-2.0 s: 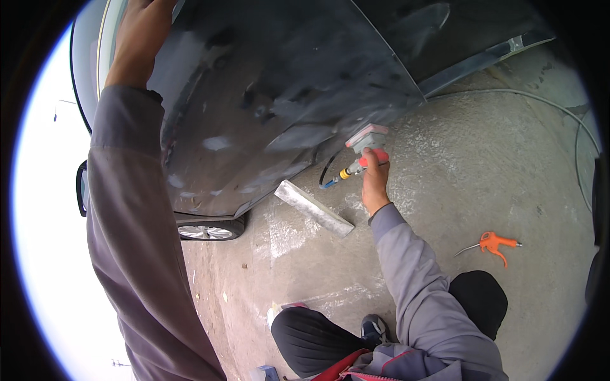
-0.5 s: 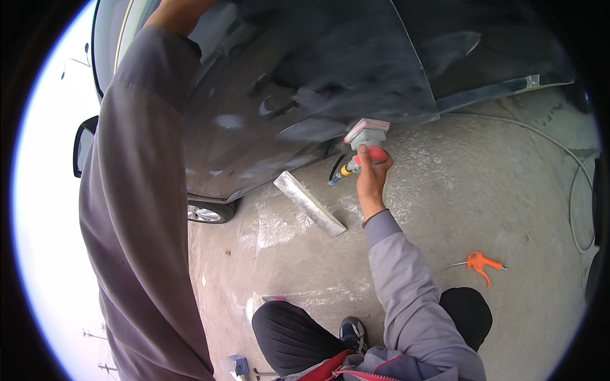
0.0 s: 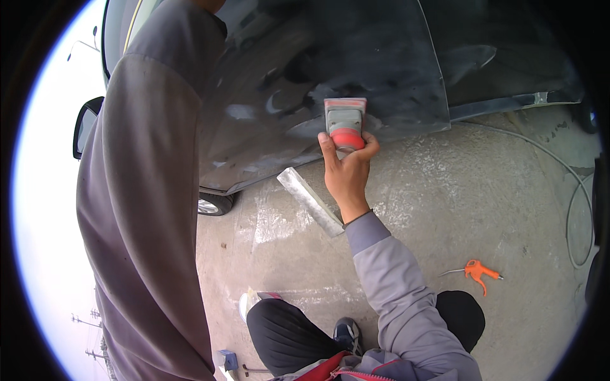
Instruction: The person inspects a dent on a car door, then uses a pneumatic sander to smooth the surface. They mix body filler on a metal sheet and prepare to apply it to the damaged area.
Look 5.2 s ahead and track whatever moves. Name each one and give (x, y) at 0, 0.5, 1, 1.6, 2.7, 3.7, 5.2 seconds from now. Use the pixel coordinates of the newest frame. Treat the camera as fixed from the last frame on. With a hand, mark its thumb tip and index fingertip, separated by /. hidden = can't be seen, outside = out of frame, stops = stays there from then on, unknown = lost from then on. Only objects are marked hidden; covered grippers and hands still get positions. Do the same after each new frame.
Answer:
grey and red pneumatic sander: (345, 123) (332, 134) (390, 135) (308, 154) (351, 154) (382, 152) (509, 107)
blue-grey air hose with yellow coupler: (510, 133) (514, 135) (512, 134) (505, 133) (503, 130) (507, 131) (528, 135)
dark car front door: (315, 76) (312, 74) (312, 74) (310, 77) (308, 82) (309, 81) (292, 73)
right hand: (321, 139)/(359, 136) (304, 153)/(347, 138) (370, 138)/(397, 143) (288, 174)/(319, 154) (333, 166)/(362, 158) (372, 159)/(388, 159) (417, 101)/(438, 115)

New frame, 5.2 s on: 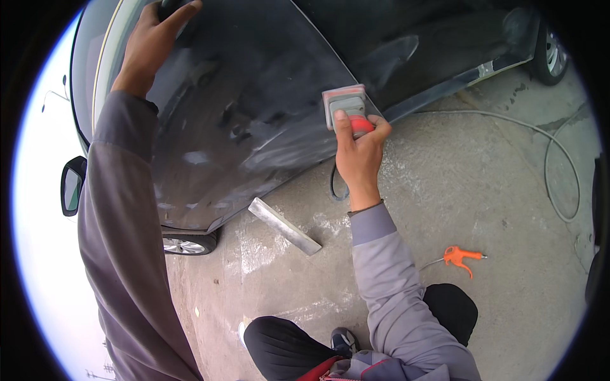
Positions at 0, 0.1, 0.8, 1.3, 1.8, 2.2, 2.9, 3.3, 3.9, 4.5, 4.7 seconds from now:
grey and red pneumatic sander: (348, 110) (368, 109) (435, 156) (449, 165) (419, 195) (453, 202) (557, 232) stops
orange air blow gun: (457, 256) (457, 256) (457, 256) (457, 256) (457, 256) (457, 256) (461, 254) (400, 199) (367, 212) (386, 181) (396, 183)
blue-grey air hose with yellow coupler: (467, 111) (468, 111) (419, 114) (420, 116) (417, 126) (392, 137) (356, 167) (337, 187) (333, 186) (347, 182) (373, 164)
dark car front door: (243, 110) (243, 109) (245, 103) (237, 147) stops
left hand: (196, 3)/(180, 11) (196, 5)/(178, 12) (206, 13)/(171, 10) (306, 117)/(274, 86) (409, 225)/(399, 245) (429, 241)/(413, 255) (420, 260)/(406, 271) (409, 239)/(403, 260) (407, 225)/(414, 236) (420, 225)/(434, 246) (414, 222)/(431, 248)
right hand: (342, 115)/(373, 120) (362, 108)/(385, 119) (456, 156)/(441, 154) (470, 164)/(453, 160) (439, 184)/(429, 185) (472, 191)/(462, 193) (466, 254)/(478, 247) (423, 167)/(425, 180) (430, 159)/(416, 182) (444, 140)/(425, 170) (418, 155)/(412, 166)

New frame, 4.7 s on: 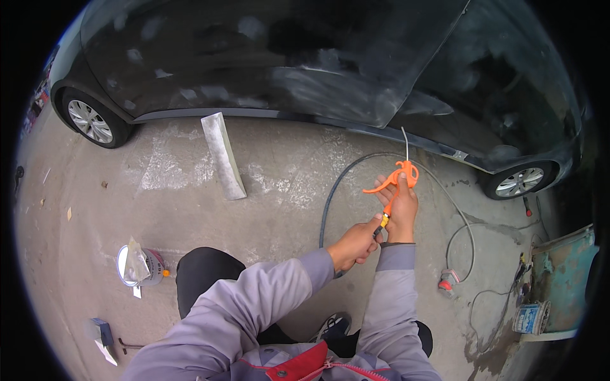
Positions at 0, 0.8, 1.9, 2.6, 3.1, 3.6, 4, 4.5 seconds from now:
orange air blow gun: (401, 178) (403, 159) (367, 166) (362, 154) (345, 142) (393, 151) (396, 148) (346, 149)
blue-grey air hose with yellow coupler: (372, 155) (367, 156) (344, 180) (329, 238) (377, 157) (343, 187) (342, 187) (377, 161)
left hand: (379, 213)/(379, 239) (380, 222)/(378, 231) (342, 205)/(341, 213) (329, 198)/(331, 206) (323, 196)/(329, 205) (325, 197)/(330, 207) (322, 197)/(328, 208) (320, 195)/(327, 206)
right hand: (407, 171)/(393, 175) (396, 153)/(386, 166) (368, 163)/(361, 176) (350, 151)/(346, 163) (337, 143)/(335, 155) (377, 146)/(368, 156) (384, 144)/(374, 152) (337, 147)/(332, 159)

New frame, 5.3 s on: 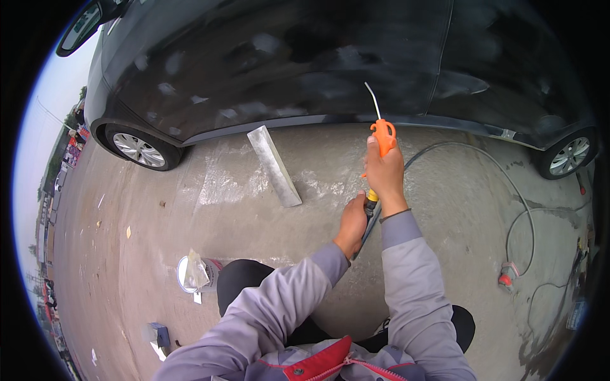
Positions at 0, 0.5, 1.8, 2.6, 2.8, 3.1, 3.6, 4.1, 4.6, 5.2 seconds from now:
orange air blow gun: (383, 138) (375, 184) (424, 239) (422, 249) (412, 231) (383, 180) (460, 144) (536, 154) (459, 146) (461, 165)
blue-grey air hose with yellow coupler: (419, 153) (350, 231) (358, 192) (404, 167) (426, 173) (474, 159) (512, 172) (568, 196) (430, 176) (433, 161)
left hand: (358, 189)/(371, 199) (269, 122)/(282, 121) (417, 256)/(425, 233) (404, 265)/(414, 248) (400, 252)/(409, 230) (389, 206)/(377, 182) (378, 182)/(380, 204) (392, 203)/(382, 226) (418, 198)/(414, 225) (426, 217)/(421, 228)
right hand: (366, 140)/(367, 146) (373, 193)/(375, 194) (458, 84)/(437, 86) (453, 112)/(465, 127) (424, 130)/(428, 116) (374, 170)/(388, 162) (418, 112)/(415, 123) (470, 113)/(443, 123) (457, 124)/(438, 128) (472, 145)/(461, 150)

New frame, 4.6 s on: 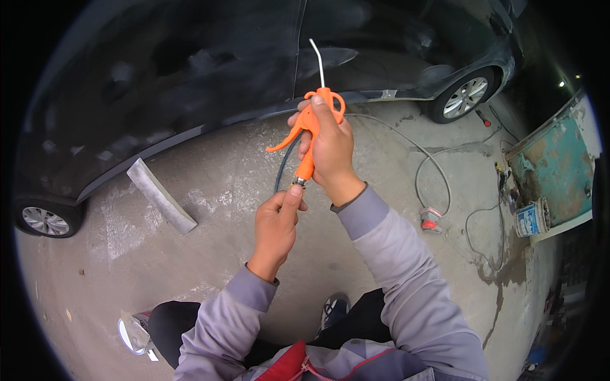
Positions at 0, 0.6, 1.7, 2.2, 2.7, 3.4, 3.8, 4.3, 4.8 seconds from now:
orange air blow gun: (315, 119) (340, 137) (351, 155) (336, 152) (354, 152) (413, 204) stops
blue-grey air hose with yellow coupler: (284, 162) (307, 143) (322, 190) (309, 203) (317, 174) (325, 172) (361, 182) stops
left hand: (295, 185)/(303, 211) (315, 199)/(316, 211) (328, 289)/(319, 287) (340, 203)/(338, 211) (327, 217)/(331, 229) (291, 189)/(302, 191) (312, 199)/(317, 202) (291, 184)/(295, 182) (168, 250)/(177, 244)
right hand: (318, 97)/(299, 108) (348, 114)/(337, 123) (350, 140)/(344, 148) (338, 135)/(323, 139) (358, 143)/(349, 151) (329, 258)/(325, 259) (459, 248)/(461, 253) (306, 186)/(306, 188) (236, 251)/(232, 249)

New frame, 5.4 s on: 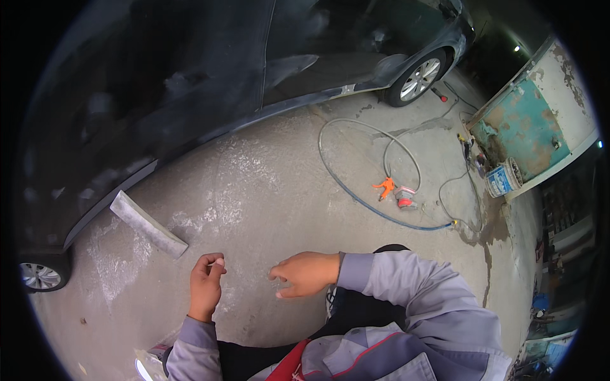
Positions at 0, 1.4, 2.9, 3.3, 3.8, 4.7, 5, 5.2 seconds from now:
wide metal filler scraper: hidden hidden (164, 370) (156, 362) (125, 373) (115, 341) (118, 345) (123, 346)
filler-stained metal scraper: hidden hidden (161, 356) (155, 350) (130, 343) (113, 316) (110, 314) (126, 322)
left hand: (219, 261)/(220, 259) (238, 288)/(227, 279) (111, 269)/(123, 274) (107, 341)/(115, 341) (121, 372)/(122, 363) (124, 350)/(113, 342) (137, 364)/(117, 347) (141, 366)/(121, 347)
right hand: (281, 294)/(278, 278) (269, 299)/(266, 283) (157, 350)/(165, 346) (142, 341)/(146, 339) (116, 329)/(119, 334) (111, 310)/(115, 311) (114, 309)/(108, 311) (115, 305)/(108, 310)

